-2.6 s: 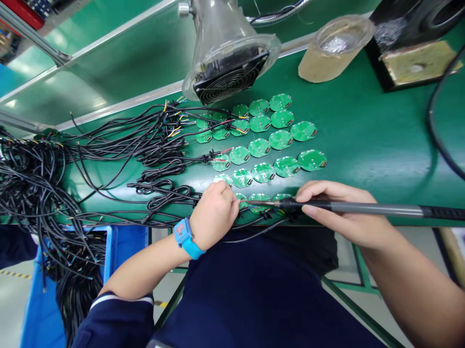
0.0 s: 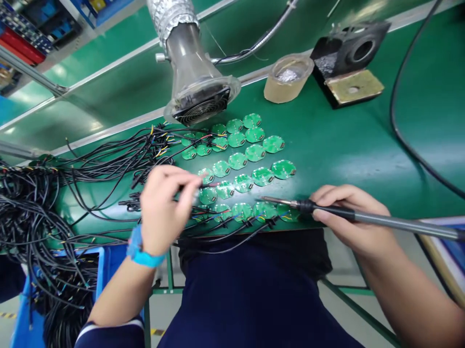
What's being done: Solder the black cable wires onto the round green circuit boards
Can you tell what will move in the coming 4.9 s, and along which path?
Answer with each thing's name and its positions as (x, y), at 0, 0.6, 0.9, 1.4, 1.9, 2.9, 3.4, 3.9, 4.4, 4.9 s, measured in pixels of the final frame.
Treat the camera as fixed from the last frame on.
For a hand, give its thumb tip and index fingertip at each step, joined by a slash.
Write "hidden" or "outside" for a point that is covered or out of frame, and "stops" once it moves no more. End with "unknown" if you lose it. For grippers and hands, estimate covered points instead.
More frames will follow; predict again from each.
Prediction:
soldering iron: (363, 217) (351, 214) (350, 215) (351, 213) (347, 215) (345, 214) (342, 214) (365, 221) (403, 225) (392, 226)
coiled black cable: (156, 184) (180, 194) (181, 194) (182, 195) (184, 194) (178, 215) stops
coiled black cable: (144, 174) (144, 174) (144, 174) (144, 174) (144, 174) (144, 174) (158, 198) (161, 196) (198, 193) (197, 194)
left hand: (198, 182)/(199, 181) (246, 209)/(245, 214) (246, 209)/(244, 214) (245, 209)/(243, 215) (248, 214)/(245, 216) (209, 197)/(221, 186) (169, 218)/(177, 208) (217, 196)/(216, 198) (271, 210)/(264, 216) (270, 208)/(261, 215)
right hand: (311, 211)/(320, 209) (298, 213)/(304, 211) (298, 213)/(304, 211) (304, 212)/(311, 210) (300, 215)/(306, 213) (307, 206)/(313, 197) (303, 205)/(311, 195) (316, 207)/(323, 201) (343, 213)/(348, 214) (336, 218)/(341, 218)

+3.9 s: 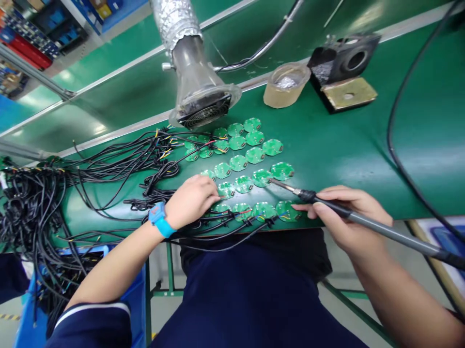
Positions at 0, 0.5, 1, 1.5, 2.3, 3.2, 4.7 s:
soldering iron: (360, 219) (395, 223) (385, 224) (398, 223) (386, 226) (368, 214) (433, 227)
coiled black cable: (166, 196) (202, 193) (201, 194) (202, 195) (200, 196) (201, 186) (201, 186)
coiled black cable: (161, 175) (161, 175) (161, 175) (161, 175) (161, 175) (168, 178) (235, 163)
left hand: (219, 196)/(218, 199) (271, 210)/(264, 216) (270, 209)/(262, 215) (270, 208)/(262, 217) (268, 207)/(261, 213) (206, 147)/(207, 145) (293, 203)/(290, 210)
right hand: (313, 207)/(320, 201) (340, 212)/(344, 214) (333, 217)/(337, 217) (344, 215)/(348, 215) (335, 218)/(338, 217) (328, 197)/(336, 195) (370, 215)/(370, 215)

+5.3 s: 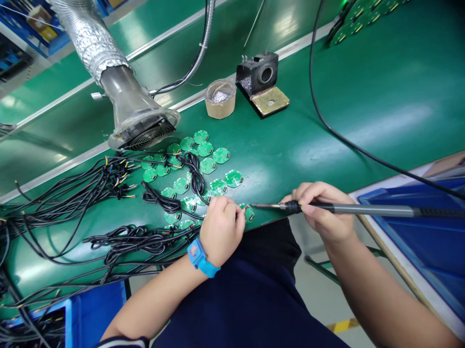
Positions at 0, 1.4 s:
soldering iron: (338, 209) (342, 171)
right hand: (301, 205)/(302, 206) (318, 160)/(318, 165)

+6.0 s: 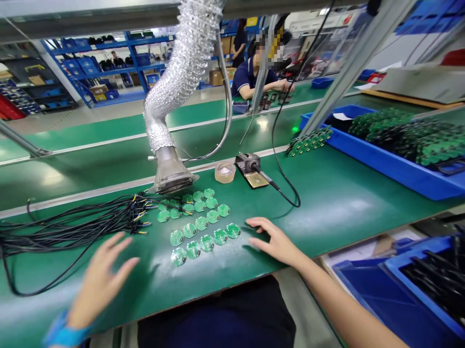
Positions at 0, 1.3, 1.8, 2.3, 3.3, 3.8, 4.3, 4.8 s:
strip of round green circuit boards: (207, 243) (199, 229) stops
strip of round green circuit boards: hidden hidden hidden hidden (323, 188) (332, 171) (212, 238) (212, 250)
strip of round green circuit boards: hidden hidden hidden hidden (337, 189) (355, 176) (231, 233) (230, 247)
panel of round green circuit boards: hidden hidden (311, 139) (320, 148) (330, 199) stops
right hand: (249, 239)/(245, 222) (295, 191)/(286, 188) (288, 153)/(293, 148) (306, 159)/(310, 153) (325, 200)/(335, 196) (326, 207)/(365, 192) (232, 242)/(233, 225) (228, 236)/(221, 241)

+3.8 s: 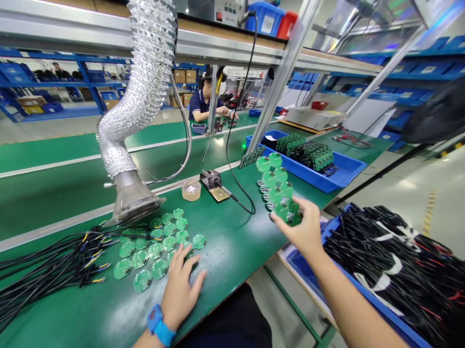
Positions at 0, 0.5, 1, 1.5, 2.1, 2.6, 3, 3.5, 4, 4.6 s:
strip of round green circuit boards: (271, 183) (185, 267) (185, 281) (190, 284) (193, 284) (187, 288) (180, 289) (186, 288) (185, 276) (184, 276)
strip of round green circuit boards: (285, 186) (203, 255) (204, 271) (208, 280) (210, 285) (202, 288) (235, 272) (210, 308) (187, 301) (187, 298)
left hand: (200, 269)/(201, 256) (181, 236)/(188, 247) (185, 245)/(189, 264) (189, 250)/(194, 272) (194, 251)/(199, 274) (189, 254)/(193, 274) (195, 254)/(187, 278) (191, 297)/(186, 274) (175, 323)/(158, 284) (176, 318)/(159, 282)
right hand: (273, 212)/(293, 197) (205, 265)/(204, 246) (200, 261)/(195, 266) (205, 270)/(206, 281) (208, 274)/(206, 283) (202, 275)/(197, 281) (229, 258)/(222, 270) (219, 311)/(211, 317) (218, 294)/(216, 278) (207, 301)/(199, 255)

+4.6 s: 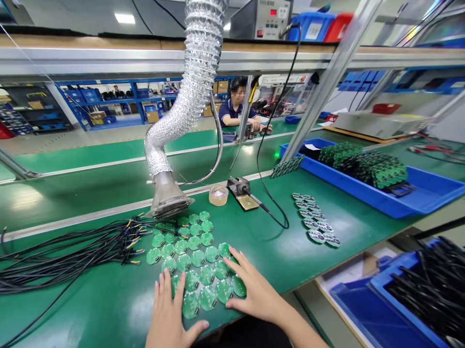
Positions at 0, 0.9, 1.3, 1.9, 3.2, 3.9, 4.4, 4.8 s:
soldering iron: (256, 200) (256, 200) (256, 200) (256, 200) hidden hidden (254, 202) (277, 216)
strip of round green circuit boards: (209, 298) (214, 301) (219, 301) stops
bunch of black cables: hidden hidden hidden hidden (79, 272) (90, 258) (39, 270) (109, 284)
left hand: (196, 314)/(184, 274) (177, 273)/(163, 257) (170, 273)/(162, 258) (117, 233)/(122, 223) (94, 278)/(95, 259) (102, 256)/(97, 255) (72, 269)/(76, 264) (159, 310)/(148, 254)
right hand: (229, 307)/(223, 258) (224, 279)/(222, 254) (228, 279)/(227, 256) (231, 272)/(229, 256) unknown

